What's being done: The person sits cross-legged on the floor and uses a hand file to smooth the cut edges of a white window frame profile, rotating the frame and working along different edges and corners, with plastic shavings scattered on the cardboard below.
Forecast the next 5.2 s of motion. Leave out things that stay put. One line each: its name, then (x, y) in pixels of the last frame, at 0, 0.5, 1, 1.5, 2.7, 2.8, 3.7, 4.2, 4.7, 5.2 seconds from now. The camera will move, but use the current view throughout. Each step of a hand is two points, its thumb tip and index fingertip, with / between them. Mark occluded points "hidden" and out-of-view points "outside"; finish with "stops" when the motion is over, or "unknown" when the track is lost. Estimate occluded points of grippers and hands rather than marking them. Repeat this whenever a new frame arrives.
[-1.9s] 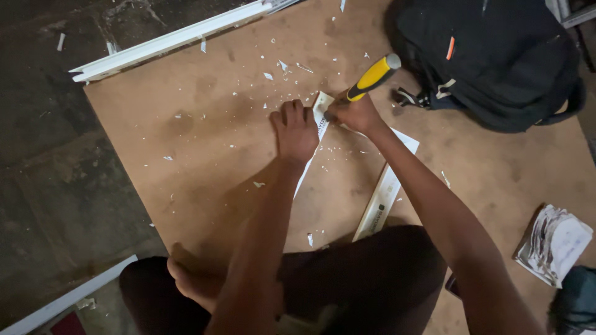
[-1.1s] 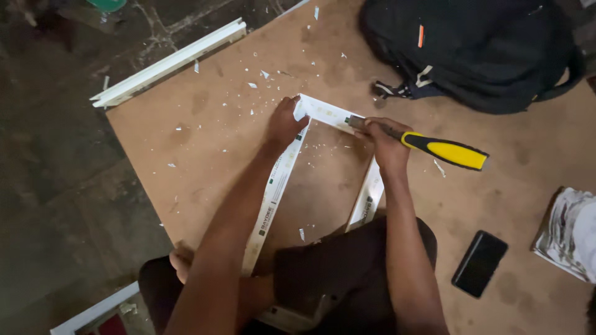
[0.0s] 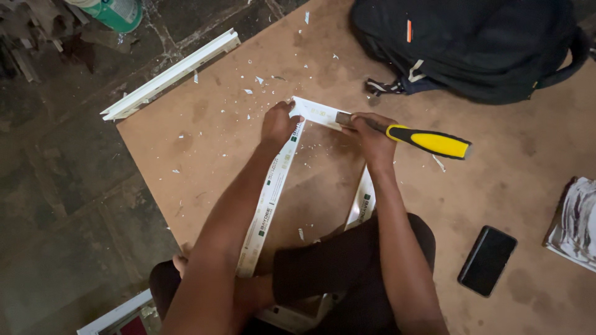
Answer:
left hand: (302, 117)/(294, 100) (293, 103)/(295, 98) (304, 115)/(295, 101) (303, 115)/(294, 102) (300, 112)/(294, 103) (301, 113)/(294, 103) (304, 113)/(296, 107) (296, 104)/(293, 104) (297, 109)/(295, 105) (283, 102)/(284, 93)

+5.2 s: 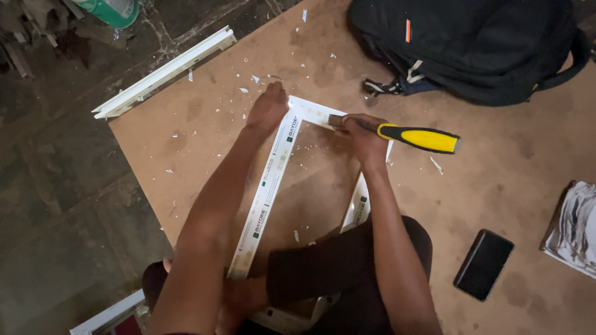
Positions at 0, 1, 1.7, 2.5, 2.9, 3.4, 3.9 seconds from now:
chisel-like file with yellow and black handle: (391, 132) (393, 130) (386, 181) (349, 290) (352, 292) (354, 201) (331, 165)
left hand: (281, 101)/(282, 92) (257, 112)/(252, 102) (292, 148)/(274, 137) (285, 173)/(266, 147) (289, 177)/(269, 151) (306, 169)/(310, 170) (307, 125)/(309, 126)
right hand: (348, 118)/(343, 118) (351, 118)/(346, 118) (347, 164)/(345, 160) (314, 243)/(316, 234) (315, 244)/(314, 232) (326, 181)/(318, 180) (348, 187)/(350, 162)

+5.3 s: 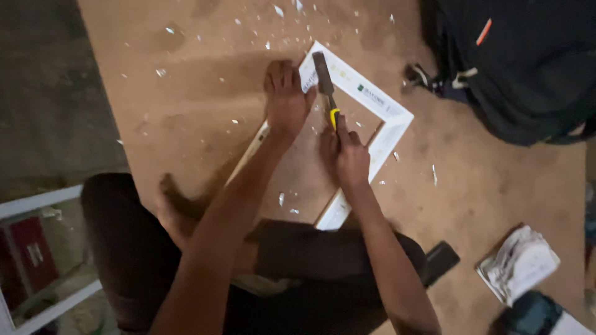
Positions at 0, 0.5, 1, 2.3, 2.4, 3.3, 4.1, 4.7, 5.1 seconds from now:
chisel-like file with yellow and black handle: (333, 109) (338, 125) (337, 114) (332, 107) (333, 110) (332, 106) (361, 93) (352, 115) (348, 102)
left hand: (315, 88)/(294, 69) (315, 89)/(293, 67) (315, 90)/(296, 70) (316, 90)/(294, 68) (316, 91)/(295, 69) (316, 92)/(294, 70) (316, 91)/(300, 60) (320, 75)/(301, 42) (326, 83)/(308, 44)
right hand: (342, 144)/(343, 117) (341, 152)/(346, 129) (343, 150)/(348, 124) (337, 137)/(342, 113) (336, 137)/(343, 113) (335, 133)/(341, 111) (362, 118)/(373, 102) (359, 140)/(364, 118) (354, 134)/(359, 111)

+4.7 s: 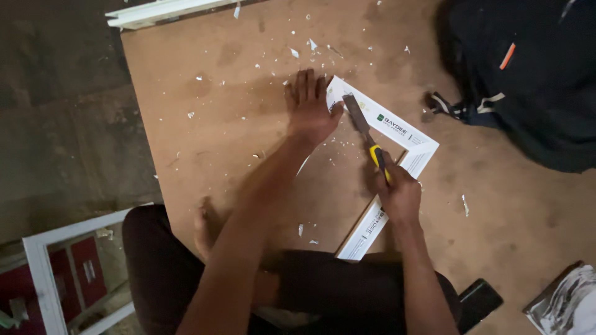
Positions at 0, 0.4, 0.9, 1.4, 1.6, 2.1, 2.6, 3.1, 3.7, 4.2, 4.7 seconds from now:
white rectangular window frame: (335, 189) (338, 191) (341, 193) (342, 194) (341, 193) (341, 194) (341, 193) (337, 191) (328, 185) (318, 177) (315, 182)
chisel-like file with yellow and black handle: (372, 144) (367, 132) (370, 134) (368, 136) (368, 139) (368, 139) (367, 139) (396, 123) (387, 114) (406, 99) (393, 104)
left hand: (339, 106)/(321, 76) (346, 113)/(326, 78) (349, 114)/(328, 78) (351, 114)/(328, 79) (349, 116)/(328, 80) (349, 118)/(329, 81) (349, 118)/(329, 80) (342, 102)/(331, 77) (342, 82)/(325, 78) (340, 75)/(320, 67) (334, 74)/(322, 72)
right hand: (381, 169)/(384, 147) (375, 163)/(379, 141) (376, 164)/(381, 141) (376, 166)/(381, 143) (375, 167)/(380, 144) (376, 167)/(380, 143) (373, 165)/(379, 141) (391, 144)/(402, 130) (393, 134)/(397, 124) (404, 127)/(417, 114) (393, 133)/(408, 115)

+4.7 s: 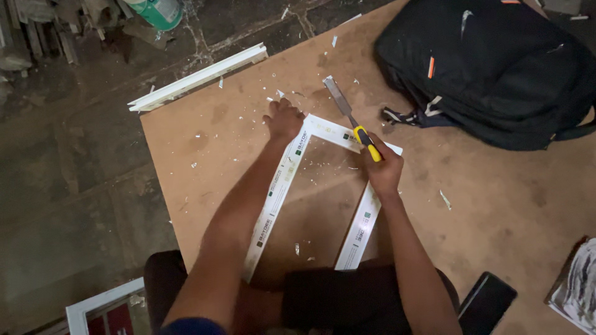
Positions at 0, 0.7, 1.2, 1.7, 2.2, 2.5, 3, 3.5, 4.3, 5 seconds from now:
white rectangular window frame: (317, 212) (319, 214) (319, 214) (319, 214) (327, 218) (323, 210) (235, 125) (333, 109) (311, 206) (316, 227)
chisel-like file with yellow and black handle: (356, 126) (344, 140) (269, 194) (273, 231) (408, 295) outside outside outside outside (373, 304)
left hand: (307, 114)/(298, 115) (277, 119)/(294, 116) (209, 161)/(226, 161) (230, 158)/(221, 151) (300, 198)/(278, 187) (285, 197)/(263, 185) (257, 195)/(229, 180) (382, 155)/(383, 125) (390, 211)/(367, 190) (292, 169)/(283, 153)
right hand: (363, 149)/(371, 132) (356, 163)/(362, 144) (287, 214)/(285, 196) (292, 252)/(295, 234) (405, 332)/(417, 315) outside outside outside outside outside/(381, 331)

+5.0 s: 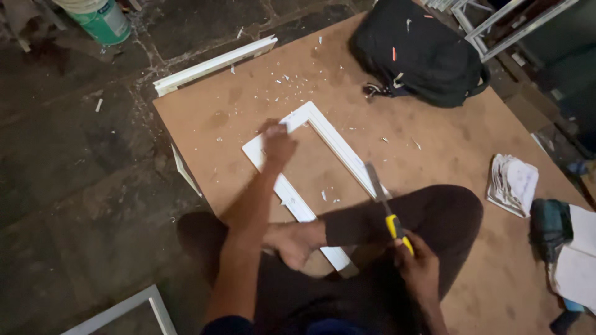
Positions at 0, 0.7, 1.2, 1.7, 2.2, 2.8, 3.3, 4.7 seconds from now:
white rectangular window frame: (324, 184) (324, 182) (323, 171) stops
chisel-like file with yellow and black handle: (389, 214) (340, 174) (321, 163) (320, 161) (318, 153) (318, 154) (322, 157) (318, 152)
left hand: (298, 139)/(289, 128) (287, 154)/(272, 140) (302, 144)/(289, 126) stops
right hand: (399, 242)/(398, 233) (346, 197)/(351, 181) (324, 181)/(328, 170) (322, 180)/(326, 165) (321, 173)/(325, 159) (319, 175)/(324, 163) (322, 175)/(328, 163) (318, 172)/(324, 160)

